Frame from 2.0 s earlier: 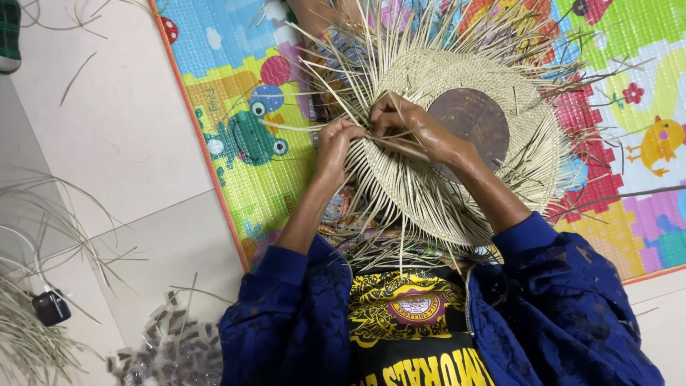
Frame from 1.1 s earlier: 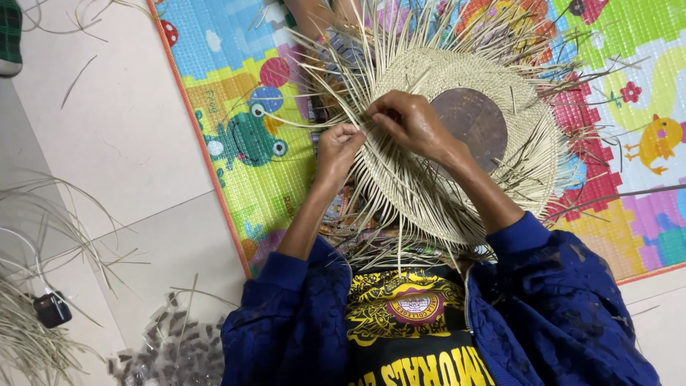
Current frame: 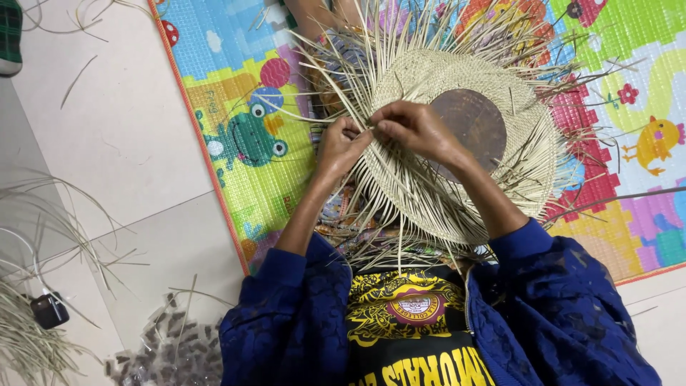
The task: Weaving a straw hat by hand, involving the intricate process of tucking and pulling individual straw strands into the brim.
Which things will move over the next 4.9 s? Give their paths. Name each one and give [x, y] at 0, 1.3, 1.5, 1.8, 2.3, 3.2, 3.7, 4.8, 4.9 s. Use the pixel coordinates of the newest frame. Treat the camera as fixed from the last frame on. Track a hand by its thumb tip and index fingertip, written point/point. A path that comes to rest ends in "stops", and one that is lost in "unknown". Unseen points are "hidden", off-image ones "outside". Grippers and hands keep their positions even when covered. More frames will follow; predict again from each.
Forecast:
left hand: [371, 133]/[359, 133] [370, 140]/[366, 130] [351, 145]/[356, 139] [358, 143]/[360, 137] [356, 141]/[358, 134] [362, 138]/[364, 137] [358, 136]/[362, 138] stops
right hand: [382, 126]/[376, 123] [375, 132]/[373, 129] [374, 133]/[375, 128] [372, 134]/[374, 128] [372, 126]/[370, 139] [379, 117]/[385, 116] [367, 131]/[365, 121] [368, 131]/[369, 124] [370, 141]/[374, 135]

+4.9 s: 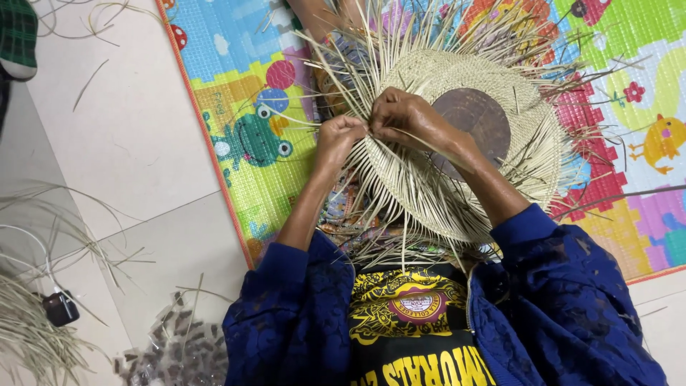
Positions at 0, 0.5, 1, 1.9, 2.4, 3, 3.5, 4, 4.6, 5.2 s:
right hand: [371, 140]/[375, 135] [365, 114]/[363, 112] [369, 122]/[366, 112] [395, 105]/[384, 107] [372, 126]/[366, 118] [378, 131]/[368, 125] [393, 135]/[394, 128] [373, 127]/[374, 120] [367, 122]/[368, 122] [373, 122]/[377, 117]

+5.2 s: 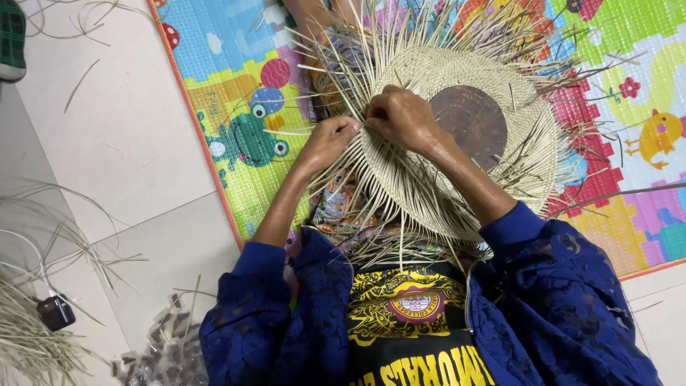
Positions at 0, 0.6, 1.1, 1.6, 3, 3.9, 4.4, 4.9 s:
left hand: [352, 129]/[358, 129] [357, 132]/[360, 133] [357, 130]/[359, 134] [358, 130]/[356, 125] [359, 126]/[356, 121] [365, 115]/[349, 100] [359, 116]/[350, 120] [365, 131]/[351, 121]
right hand: [370, 122]/[373, 117] [374, 126]/[366, 123] [370, 136]/[368, 132] [362, 117]/[364, 111] [363, 122]/[370, 113] [375, 166]/[369, 161] [368, 165]/[365, 156] [375, 125]/[366, 116]

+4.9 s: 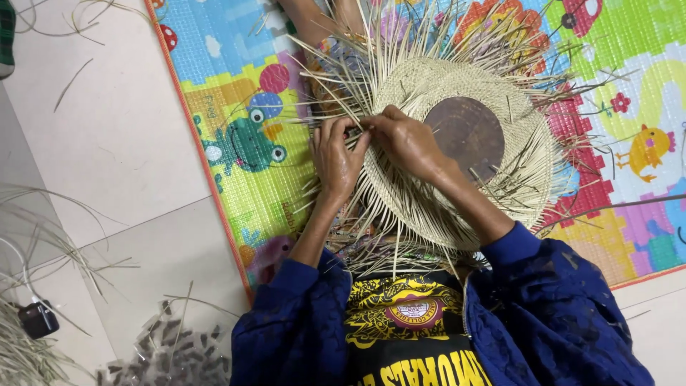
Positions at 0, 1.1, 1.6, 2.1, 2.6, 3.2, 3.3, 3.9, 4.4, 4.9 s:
left hand: [366, 136]/[352, 126] [367, 135]/[353, 135] [376, 128]/[355, 129] [364, 140]/[361, 138] [361, 135]/[362, 134] [353, 136]/[359, 133] [353, 137]/[359, 132] [363, 137]/[361, 144] [362, 134]/[364, 139] [358, 137]/[363, 138]
right hand: [376, 131]/[367, 122] [377, 137]/[376, 127] [388, 154]/[386, 146] [371, 130]/[372, 122] [371, 134]/[371, 125] [361, 125]/[373, 144] [365, 144]/[375, 144] [389, 103]/[388, 100] [371, 131]/[375, 113] [374, 137]/[368, 132]

